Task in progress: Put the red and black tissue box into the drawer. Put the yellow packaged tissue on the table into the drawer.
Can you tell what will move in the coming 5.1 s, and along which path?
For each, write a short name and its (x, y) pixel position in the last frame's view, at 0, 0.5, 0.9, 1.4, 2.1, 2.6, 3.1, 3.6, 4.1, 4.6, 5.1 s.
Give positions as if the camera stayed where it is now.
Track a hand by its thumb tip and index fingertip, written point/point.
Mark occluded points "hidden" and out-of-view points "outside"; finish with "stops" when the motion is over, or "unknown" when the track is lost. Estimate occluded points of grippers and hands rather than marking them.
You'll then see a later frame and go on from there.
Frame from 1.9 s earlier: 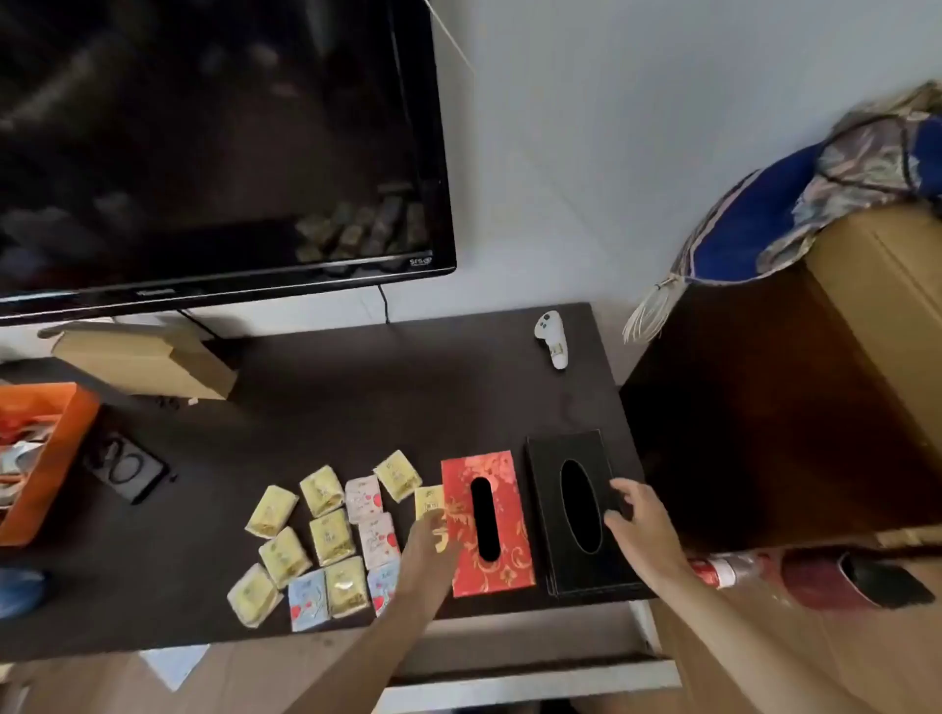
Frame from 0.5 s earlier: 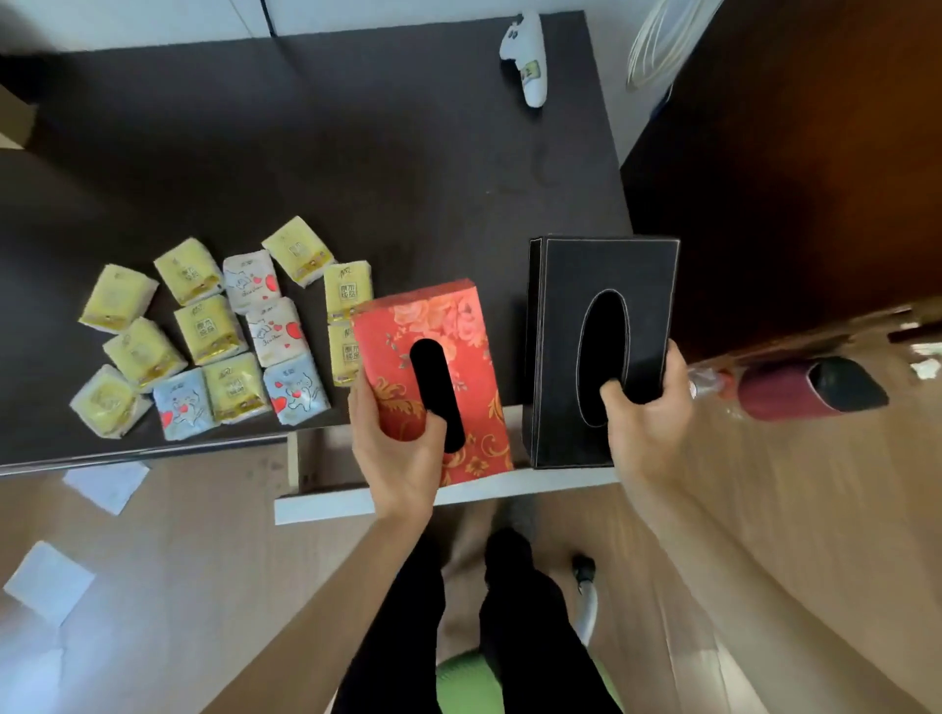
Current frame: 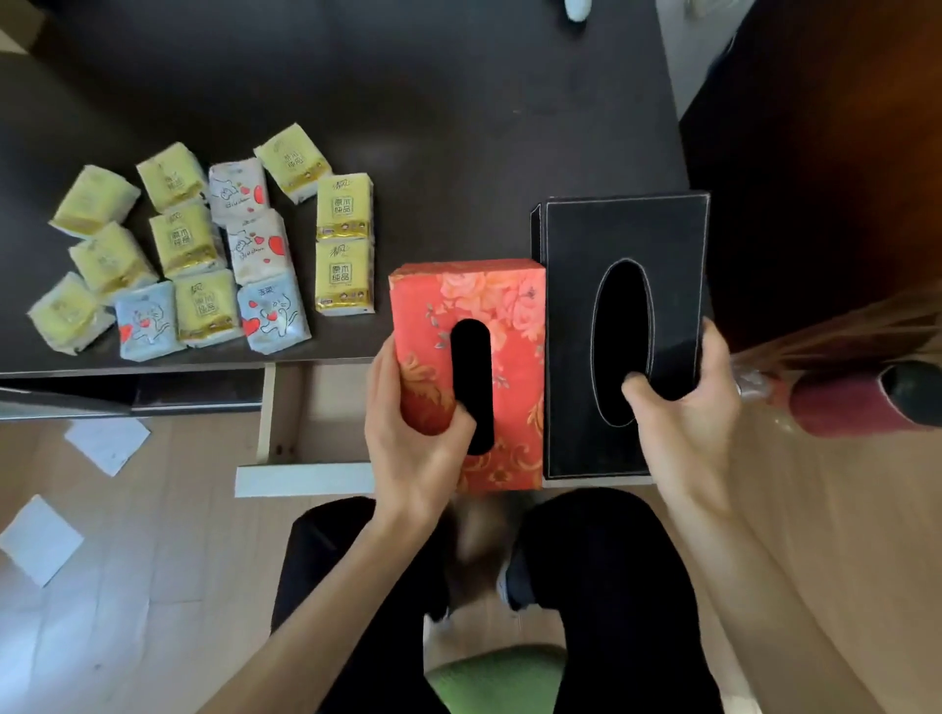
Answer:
red floral tissue box: (471, 375) (489, 586) (489, 659) (481, 583) (480, 565) (491, 571) (491, 583) (429, 620) stops
black leather tissue box: (623, 336) (627, 555) (636, 621) (595, 561) (604, 547) (606, 552) (605, 574) (512, 638) stops
drawer with silver front: (442, 439) (442, 439) (452, 498) (455, 503) (474, 549) (415, 574) stops
yellow tissue pack: (344, 206) (344, 206) (344, 206) (344, 206) (344, 206) (344, 206) (344, 206) (344, 206) (343, 204) (435, 239) (454, 284)
yellow tissue pack: (344, 275) (344, 275) (344, 275) (344, 275) (344, 275) (344, 275) (344, 275) (344, 275) (344, 275) (361, 277) (369, 317)
left hand: (466, 395)/(413, 330) (475, 533)/(459, 487) (477, 578)/(457, 530) (470, 540)/(449, 497) (487, 459)/(493, 430) (496, 454)/(497, 414) (493, 461)/(499, 423) (360, 428)/(369, 397) (302, 299)/(310, 276) (368, 315)/(363, 276) (382, 352)/(365, 310)
right hand: (631, 379)/(675, 316) (636, 518)/(660, 478) (634, 560)/(671, 506) (617, 519)/(661, 495) (604, 455)/(612, 376) (610, 454)/(614, 379) (605, 455)/(610, 389) (484, 404)/(451, 368) (359, 202)/(333, 189) (420, 256)/(425, 248) (445, 325)/(450, 263)

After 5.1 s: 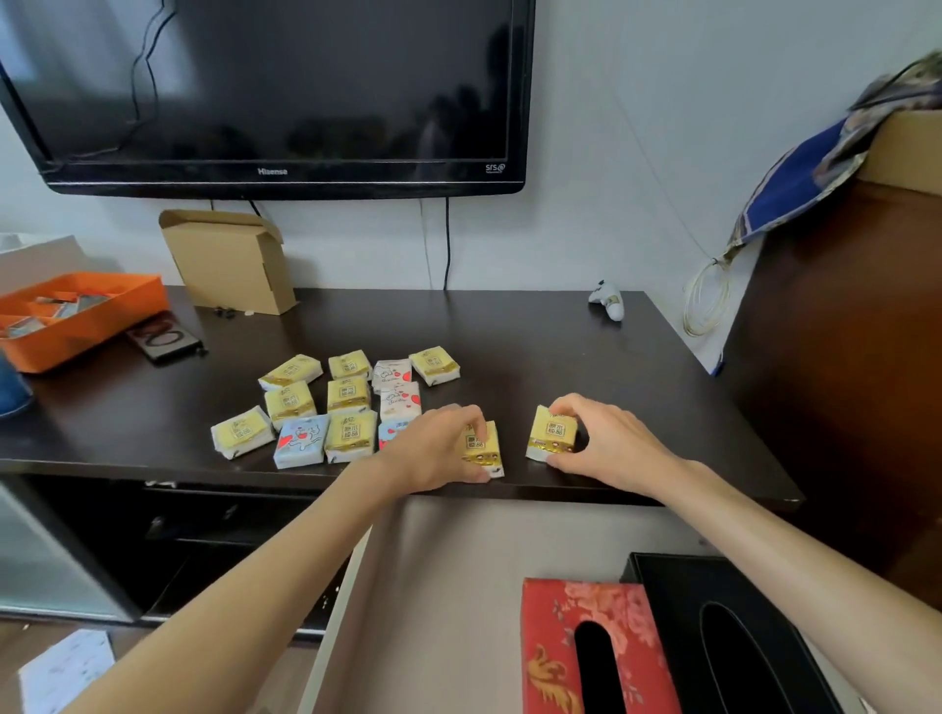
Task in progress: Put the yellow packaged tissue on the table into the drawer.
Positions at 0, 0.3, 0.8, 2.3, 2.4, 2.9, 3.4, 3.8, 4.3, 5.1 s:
yellow tissue pack: (552, 434) (516, 499) (473, 572) (466, 583) (466, 583) (466, 583) (466, 583) (466, 583) (466, 583) (470, 573)
yellow tissue pack: (481, 449) (443, 520) (425, 574) stops
yellow tissue pack: (434, 365) (434, 365) (434, 365) (434, 365) (434, 365) (442, 380) (466, 410) (474, 533) (465, 660) (479, 661)
yellow tissue pack: (350, 434) (350, 434) (350, 434) (350, 434) (350, 434) (364, 441) (361, 450) (375, 589) (415, 672) (417, 663)
left hand: (490, 476)/(483, 437) (455, 563)/(446, 506) (432, 604)/(424, 554) (357, 463)/(363, 440) (361, 454)/(364, 409) (370, 462)/(370, 450) (370, 472)/(372, 428) (387, 639)/(399, 563) outside/(434, 641) (415, 665)/(427, 586)
right hand: (546, 461)/(551, 413) (510, 535)/(521, 484) (477, 603)/(472, 553) (456, 441)/(447, 436) (450, 406)/(441, 390) (449, 399)/(447, 384) (455, 432)/(475, 421) (458, 575)/(480, 525) (456, 705)/(466, 642) (470, 697)/(465, 587)

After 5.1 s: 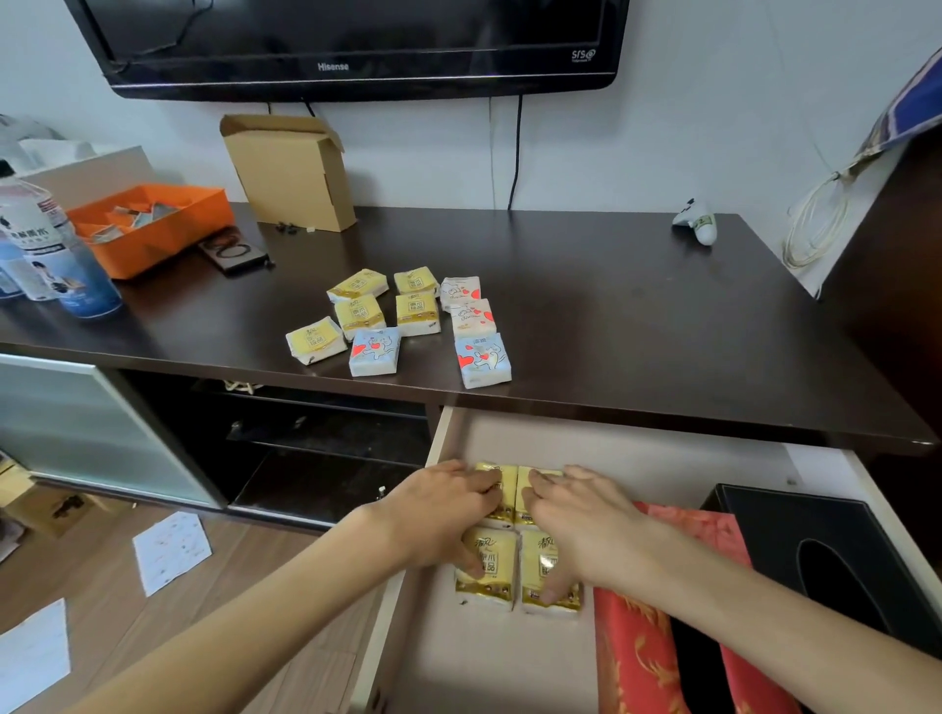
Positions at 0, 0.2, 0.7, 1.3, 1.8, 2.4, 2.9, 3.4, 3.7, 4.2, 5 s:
yellow tissue pack: (417, 312) (417, 312) (417, 312) (417, 312) (416, 311) (455, 293) (553, 504) (560, 657) (560, 675) (562, 660) (562, 660)
yellow tissue pack: (359, 314) (359, 314) (359, 314) (359, 314) (372, 312) (392, 290) (470, 520) (499, 655) (498, 664) (496, 654) (496, 654)
left hand: (488, 566)/(498, 498) (498, 568)/(504, 503) (511, 561)/(519, 476) (349, 334)/(352, 314) (380, 327)/(372, 313) (405, 307)/(395, 268) (478, 566)/(489, 490) (516, 709)/(495, 640) outside/(495, 642) (499, 660)/(506, 574) (524, 553)/(516, 516)
right hand: (543, 600)/(535, 502) (547, 594)/(552, 519) (529, 576)/(543, 511) (430, 321)/(419, 306) (412, 330)/(410, 303) (441, 314)/(456, 269) (546, 559)/(530, 466) (536, 713)/(565, 649) (536, 668)/(560, 648) (546, 668)/(553, 588) (576, 510)/(573, 527)

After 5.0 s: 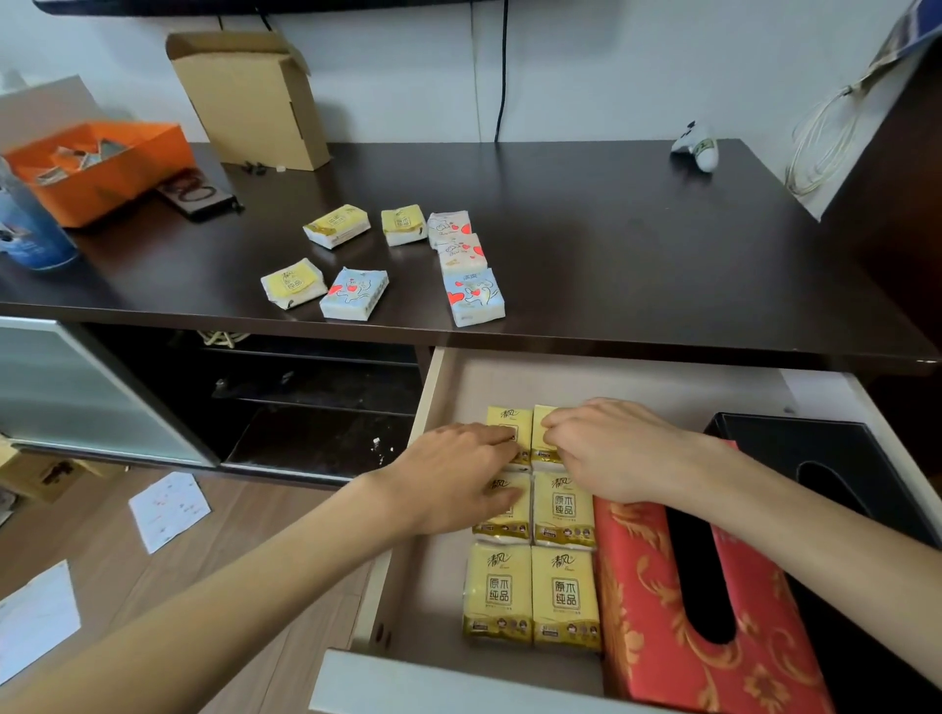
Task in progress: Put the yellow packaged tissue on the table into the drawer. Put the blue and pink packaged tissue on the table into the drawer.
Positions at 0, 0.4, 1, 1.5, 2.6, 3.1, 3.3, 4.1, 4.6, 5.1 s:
yellow tissue pack: (403, 224) (403, 224) (403, 224) (403, 224) (403, 224) (403, 224) (403, 224) (403, 226) (407, 235) (445, 222)
yellow tissue pack: (337, 225) (337, 225) (337, 225) (337, 225) (337, 225) (337, 225) (337, 225) (350, 222) (354, 240) (373, 241)
blue cartoon tissue pack: (355, 293) (355, 293) (364, 293) (393, 324) (513, 427) (515, 432) (513, 430) stops
blue cartoon tissue pack: (474, 296) (474, 296) (473, 295) (499, 313) (559, 429) (561, 431) (565, 436) (559, 418) stops
left hand: (523, 488)/(514, 454) (514, 464)/(517, 434) (366, 315)/(371, 275) (409, 346)/(402, 311) (528, 458)/(526, 398) (531, 468)/(525, 404) (534, 463)/(526, 400) (346, 231)/(346, 215) (360, 255)/(359, 229) (382, 256)/(365, 205)
right hand: (575, 445)/(572, 462) (550, 428)/(547, 443) (479, 307)/(464, 279) (495, 340)/(501, 308) (553, 458)/(551, 408) (539, 462)/(546, 412) (539, 419)/(550, 411) (415, 221)/(407, 201) (401, 242)/(390, 200) (422, 237)/(429, 187)

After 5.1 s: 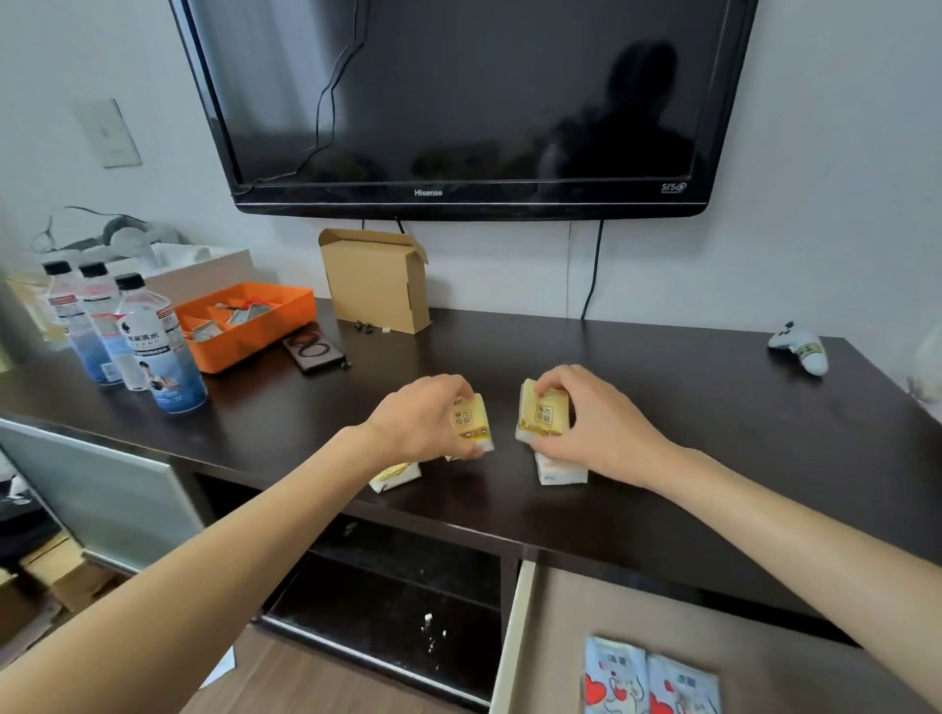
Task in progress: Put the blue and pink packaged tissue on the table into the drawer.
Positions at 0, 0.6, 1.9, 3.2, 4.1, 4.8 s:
yellow tissue pack: (543, 414) outside outside stops
yellow tissue pack: (469, 424) outside outside outside stops
pink cartoon tissue pack: (546, 420) (546, 420) (546, 420) (554, 425) (577, 503) (603, 520)
pink cartoon tissue pack: (561, 470) (561, 470) (561, 470) (647, 490) (663, 527) (680, 548)
left hand: (482, 452)/(470, 395) outside outside (556, 451)/(548, 428) (575, 529)/(563, 490) (581, 547)/(557, 519)
right hand: (527, 442)/(537, 393) outside outside (637, 509)/(639, 483) (653, 545)/(658, 522) (675, 580)/(672, 532)

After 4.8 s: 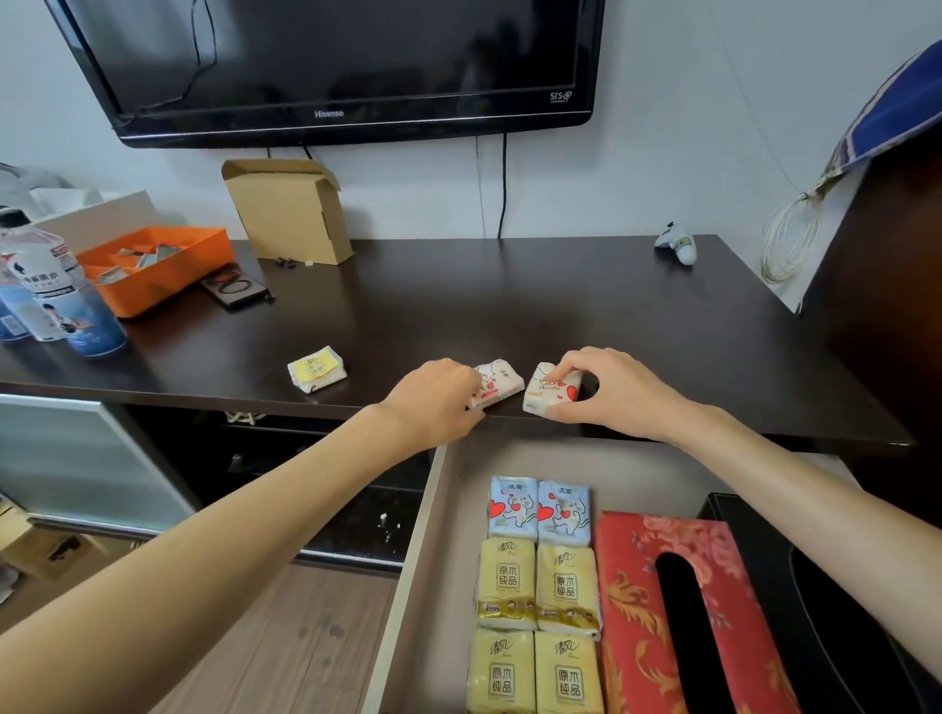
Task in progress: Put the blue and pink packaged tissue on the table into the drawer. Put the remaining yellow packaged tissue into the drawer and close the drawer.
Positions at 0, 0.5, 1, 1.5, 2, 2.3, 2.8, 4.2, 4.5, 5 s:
yellow tissue pack: (316, 369) (316, 369) (316, 369) (316, 369) (316, 369) (316, 369) (316, 369) (549, 545) (557, 583) (559, 613)
pink cartoon tissue pack: (496, 383) (499, 393) (490, 442) (487, 657) (496, 674) stops
pink cartoon tissue pack: (551, 390) (555, 389) (559, 439) (558, 645) (564, 677) (572, 686) stops
left hand: (482, 408)/(464, 392) (511, 424)/(494, 390) (495, 476)/(489, 435) outside/(489, 636) outside/(494, 648) outside/(499, 651) (465, 573)/(457, 537) (468, 600)/(477, 558) (450, 693)/(462, 651) outside/(466, 687)
right hand: (547, 412)/(549, 384) (560, 419)/(556, 341) (558, 476)/(557, 410) outside/(560, 634) outside/(569, 675) outside/(560, 674) (528, 538)/(530, 540) (581, 578)/(581, 571) (591, 603)/(598, 606) (601, 663)/(602, 637)

